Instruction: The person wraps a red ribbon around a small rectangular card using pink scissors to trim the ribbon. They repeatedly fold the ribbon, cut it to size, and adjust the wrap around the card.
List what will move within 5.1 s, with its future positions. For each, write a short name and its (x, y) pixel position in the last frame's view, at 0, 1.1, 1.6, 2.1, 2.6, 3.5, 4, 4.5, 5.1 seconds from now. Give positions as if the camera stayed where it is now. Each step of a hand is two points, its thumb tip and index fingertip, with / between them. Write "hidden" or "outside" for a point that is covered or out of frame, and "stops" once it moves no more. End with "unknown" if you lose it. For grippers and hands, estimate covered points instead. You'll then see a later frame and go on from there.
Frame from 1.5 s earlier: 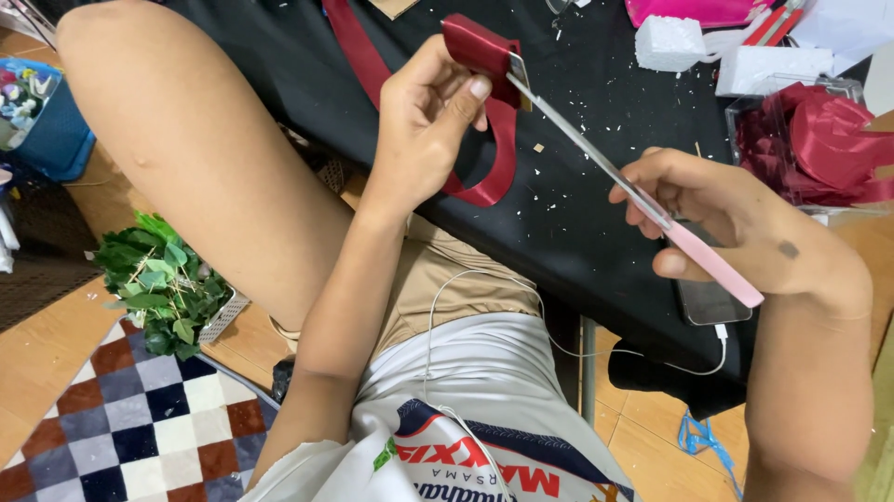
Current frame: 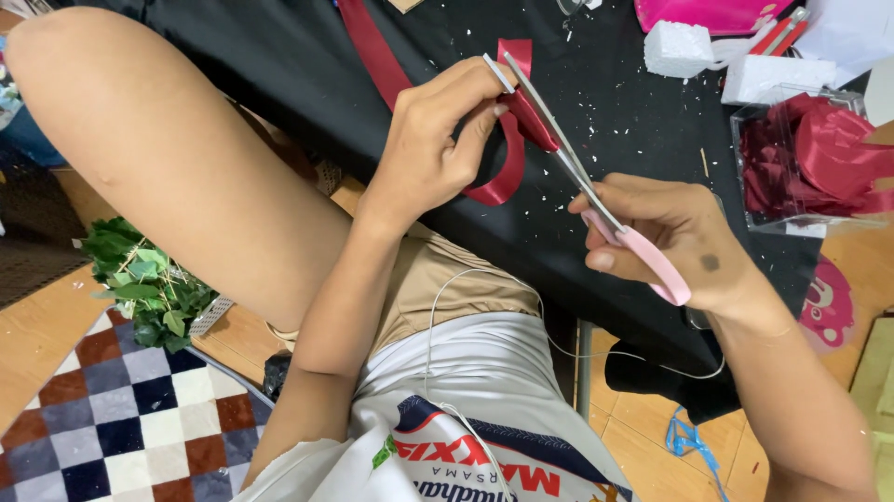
pink-handled scissors: (592, 195) (588, 192) (592, 189) (588, 184) (615, 191) (615, 146) (641, 145) stops
gold plastic card: (499, 75) (509, 80) (524, 71) (519, 70) (540, 117) (562, 94) (571, 99) (595, 93) (596, 80)
long red satin ribbon: (391, 84) (436, 101) stops
bunch of cut red ribbon pieces: (531, 119) (539, 140) (546, 143) (546, 143) (553, 135) (567, 76) (618, 87) (665, 95) (858, 106)
left hand: (494, 95)/(514, 95) (490, 121)/(536, 111) (505, 117)/(535, 126) (492, 123)/(529, 132) (498, 112)/(540, 114) (548, 114)/(552, 83) (590, 137)/(584, 110) (596, 142)/(597, 106) (589, 113)/(587, 99)
right hand: (588, 261)/(569, 211) (592, 262)/(551, 189) (588, 249)/(559, 200) (586, 250)/(560, 196) (597, 253)/(581, 219) (632, 136)/(640, 112) (606, 133)/(630, 99) (625, 122)/(632, 138) (858, 147)/outside

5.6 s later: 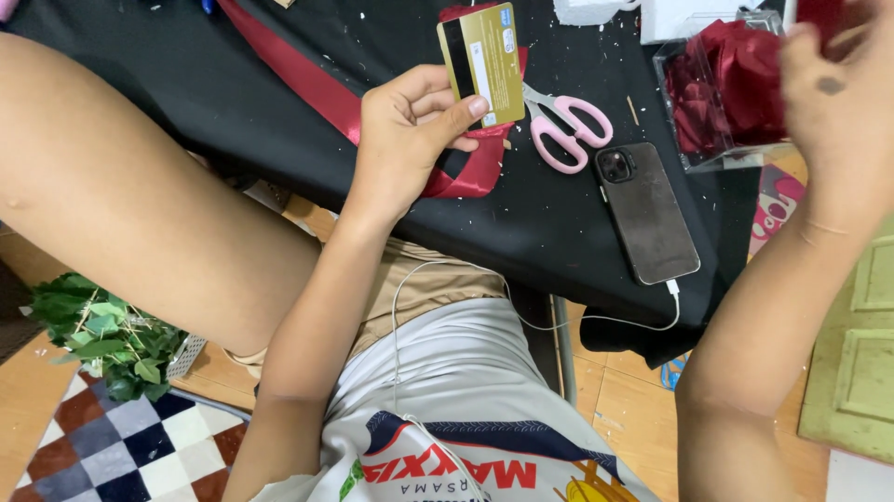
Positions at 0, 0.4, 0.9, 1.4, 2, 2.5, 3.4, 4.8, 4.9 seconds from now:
gold plastic card: (482, 67) (478, 65) (481, 70) (479, 68) (481, 72) (509, 112) (425, 58) (412, 126) (384, 172)
long red satin ribbon: (335, 103) (335, 103) (335, 103) (335, 103) (335, 103) (335, 103) (335, 103) (322, 151) (329, 190)
bunch of cut red ribbon pieces: (819, 20) (790, 22) (801, 41) (775, 55) (734, 69) (702, 88) stops
short folded red ribbon piece: (467, 11) (460, 10) (520, 64) (519, 62) (521, 63) (524, 58) (758, 76) hidden hidden
left hand: (483, 102)/(482, 83) (478, 100)/(478, 89) (481, 104)/(476, 102) (479, 102)/(479, 90) (482, 105)/(477, 104) (498, 140)/(513, 112) (426, 82)/(435, 36) (415, 131)/(438, 110) (405, 176)/(416, 152)
right hand: (803, 26)/(828, 19) (783, 25)/(805, 25) (797, 48)/(788, 61) (793, 49)/(814, 52) (732, 92)/(743, 69) (554, 114)/(536, 76) (767, 62)/(820, 54) (500, 353)/(504, 353) (479, 420)/(485, 412)

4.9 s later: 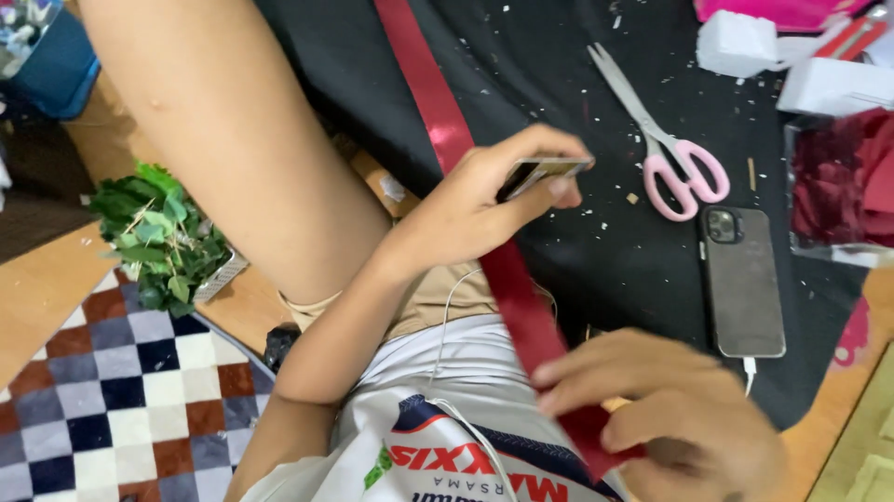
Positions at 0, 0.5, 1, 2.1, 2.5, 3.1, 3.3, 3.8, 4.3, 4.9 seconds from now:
gold plastic card: (545, 174) (338, 172) (439, 211) (472, 237) (491, 224) (503, 220) (540, 215) (537, 203) (535, 200) (568, 207)
long red satin ribbon: (468, 174) (402, 212) (397, 159) (385, 139) (380, 143) (387, 143) (397, 147) (405, 152) (400, 149) (395, 145)
left hand: (567, 185)/(584, 164) (343, 177)/(358, 149) (418, 207)/(467, 192) (488, 224)/(489, 177) (490, 249)/(510, 249) (494, 251)/(513, 227) (502, 278)/(514, 258) (499, 255)/(507, 279) (490, 244)/(492, 280) (501, 232)/(517, 246)
right hand: (613, 457)/(609, 449) (484, 374)/(489, 371) (500, 275)/(508, 262) (493, 237)/(490, 201) (521, 226)/(528, 182) (519, 226)/(521, 206) (558, 210)/(564, 213) (542, 210)/(517, 224) (526, 211)/(520, 222) (532, 224)/(549, 211)

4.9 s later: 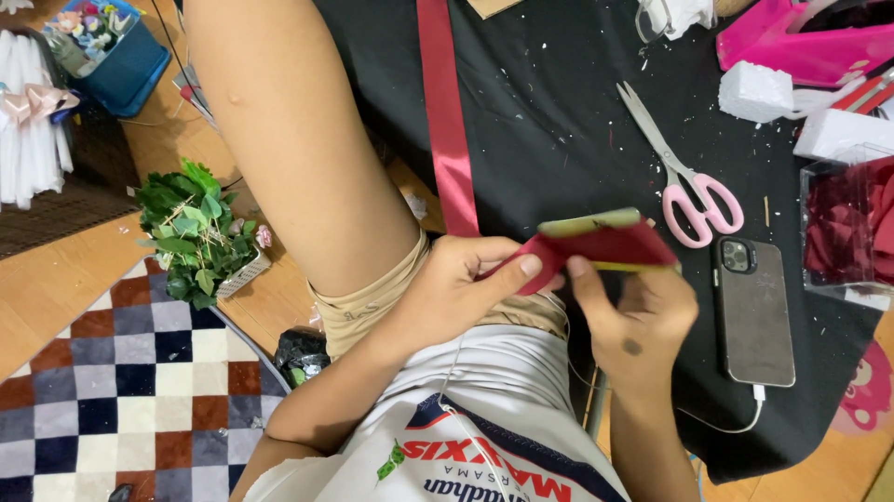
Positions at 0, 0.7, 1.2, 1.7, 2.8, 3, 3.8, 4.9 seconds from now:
gold plastic card: (606, 243) (570, 226) (557, 254) (575, 233) (553, 231) (561, 234) (581, 251) (559, 267)
left hand: (543, 261)/(557, 276) (524, 259)/(482, 295) (550, 322)/(554, 283) (538, 281)/(553, 270) (551, 289)/(558, 252) (552, 286)/(559, 248) (533, 277)/(549, 268) (557, 306)/(560, 263)
right hand: (569, 257)/(586, 246) (618, 235)/(672, 197) (596, 241)/(584, 245) (607, 252)/(642, 210) (576, 258)/(632, 197) (585, 255)/(615, 209) (576, 279)/(571, 261) (579, 260)/(588, 261)

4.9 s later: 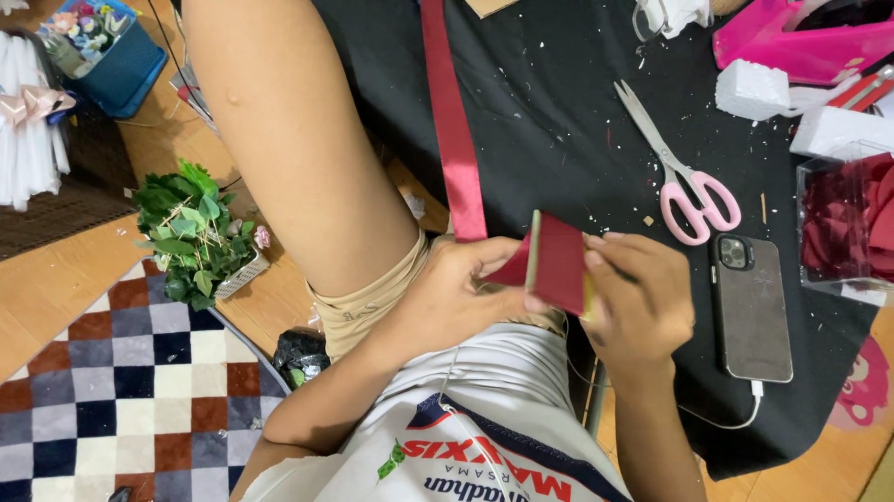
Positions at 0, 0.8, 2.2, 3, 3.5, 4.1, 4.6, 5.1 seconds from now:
gold plastic card: (559, 264) (585, 251) (555, 263) (559, 255) (595, 264) (576, 244) (583, 248) (580, 281)
long red satin ribbon: (462, 179) (450, 178) (468, 180) (472, 185) (483, 177) (443, 175) (466, 178) (463, 193)
left hand: (557, 303)/(560, 260) (552, 315)/(559, 246) (554, 355)/(565, 272) (558, 332)/(566, 269) (554, 307)/(552, 244) (545, 292)/(549, 273) (548, 294)/(568, 265) (558, 341)/(561, 328)
right hand: (578, 256)/(587, 258) (602, 242)/(609, 254) (590, 254)/(585, 261) (574, 263)/(572, 276) (603, 254)/(618, 259) (575, 285)/(587, 264) (612, 266)/(640, 226) (606, 283)/(604, 290)

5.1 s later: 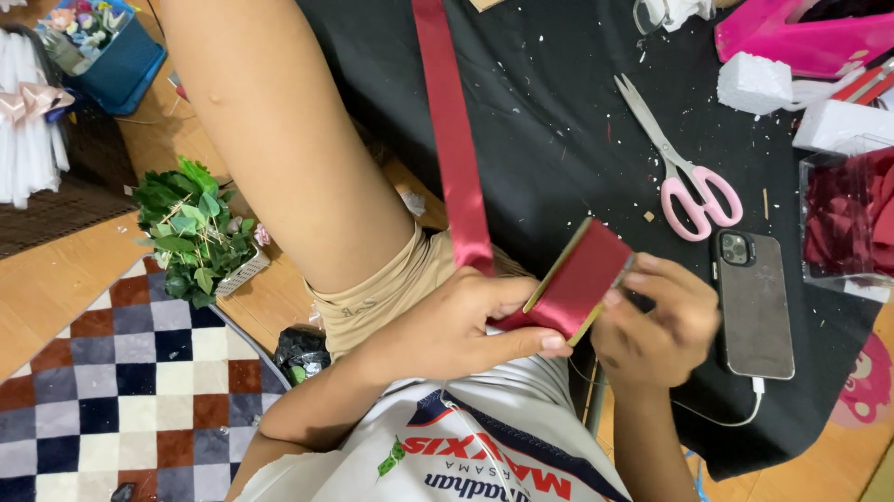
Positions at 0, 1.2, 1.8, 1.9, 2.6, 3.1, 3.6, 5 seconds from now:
gold plastic card: (580, 280) (592, 288) (599, 284) (616, 285) (580, 253) (580, 273) (573, 260) (577, 283)
long red satin ribbon: (462, 192) (472, 194) (470, 191) (470, 191) (439, 189) (432, 195) (428, 191) (459, 190)
left hand: (558, 340)/(561, 327) (558, 342)/(538, 332) (560, 320)/(552, 313) (560, 330)/(567, 296) (557, 315)/(555, 325) (568, 331)/(571, 324) (555, 315)/(564, 298) (563, 337)/(580, 300)
right hand: (605, 281)/(604, 289) (614, 294)/(635, 245) (619, 300)/(634, 301) (628, 296)/(648, 305) (590, 294)/(610, 264) (599, 282)/(603, 286) (586, 282)/(630, 230) (588, 286)/(591, 299)

